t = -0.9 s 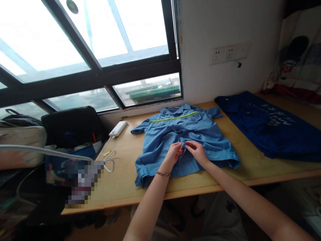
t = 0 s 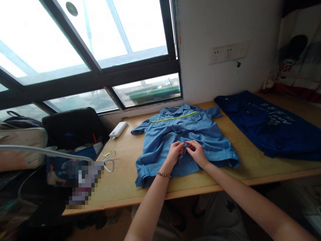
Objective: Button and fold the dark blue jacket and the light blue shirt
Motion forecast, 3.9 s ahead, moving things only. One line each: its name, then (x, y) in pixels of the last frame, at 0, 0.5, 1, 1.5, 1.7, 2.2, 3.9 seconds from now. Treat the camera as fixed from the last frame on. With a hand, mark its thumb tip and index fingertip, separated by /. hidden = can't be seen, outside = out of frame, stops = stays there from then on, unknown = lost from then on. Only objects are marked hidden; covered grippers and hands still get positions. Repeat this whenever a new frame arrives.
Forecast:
light blue shirt with neon stripe: (181, 138) (180, 137) (180, 137) (181, 138) (181, 138) (182, 140) (185, 150)
left hand: (185, 143)/(183, 146) (184, 144)/(183, 145) (184, 146)/(181, 144) (186, 147)/(183, 149) (186, 149)/(183, 151) (142, 184)/(145, 174) unknown
right hand: (188, 147)/(185, 143) (186, 149)/(183, 140) (187, 150)/(183, 139) (189, 148)/(183, 142) (188, 149)/(184, 142) (235, 165)/(231, 153) (257, 177)/(250, 163)

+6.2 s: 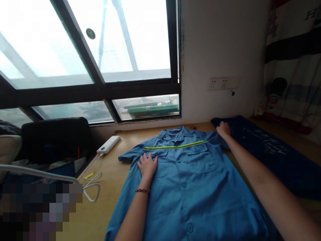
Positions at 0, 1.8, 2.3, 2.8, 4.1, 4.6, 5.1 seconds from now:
left hand: (156, 157)/(150, 153) (131, 144)/(129, 145) unknown
right hand: (217, 126)/(219, 124) (195, 152)/(196, 149) stops

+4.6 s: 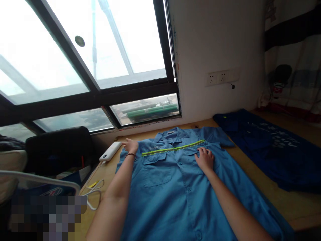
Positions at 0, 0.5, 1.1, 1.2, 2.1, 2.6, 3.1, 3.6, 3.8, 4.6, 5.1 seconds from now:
right hand: (197, 155)/(198, 150) (198, 154)/(200, 149) (183, 147)/(181, 147) (179, 146)/(178, 145) (180, 156)/(179, 149) (199, 143)/(199, 142) (222, 141)/(226, 140) (204, 139)/(203, 139) (195, 142)/(194, 138) (188, 149)/(188, 145) (188, 149)/(188, 145)

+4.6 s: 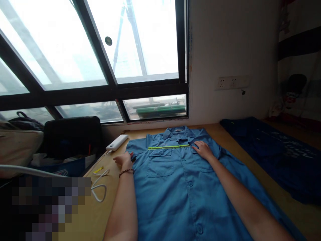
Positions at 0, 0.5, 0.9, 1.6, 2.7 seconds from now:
light blue shirt with neon stripe: (189, 174) (189, 175) (189, 175) (189, 175) (190, 181)
right hand: (193, 147)/(194, 144) (193, 147)/(194, 144) (193, 147)/(194, 144) (194, 147)/(194, 144) (202, 158)/(205, 150)

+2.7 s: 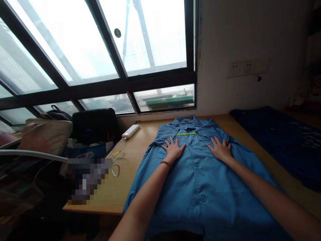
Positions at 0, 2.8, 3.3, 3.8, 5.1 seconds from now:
light blue shirt with neon stripe: (197, 165) (191, 147) (191, 146) (192, 147) (190, 130)
left hand: (185, 145)/(177, 138) (156, 135)/(153, 135) (163, 134)/(161, 134) unknown
right hand: (208, 145)/(212, 138) (226, 128)/(228, 128) (217, 129)/(220, 128) (223, 125)/(224, 123) (214, 111)/(215, 109)

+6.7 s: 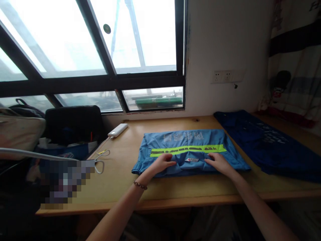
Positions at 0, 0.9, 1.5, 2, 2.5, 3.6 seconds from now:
left hand: (177, 162)/(173, 162) (180, 162)/(182, 156) (181, 166)/(181, 166) (182, 175)/(178, 172) (185, 172)/(190, 160) (141, 169)/(136, 166)
right hand: (205, 158)/(205, 159) (195, 159)/(194, 155) (199, 165)/(196, 166) (194, 170)/(194, 170) (195, 169)/(193, 155) (237, 170)/(237, 168)

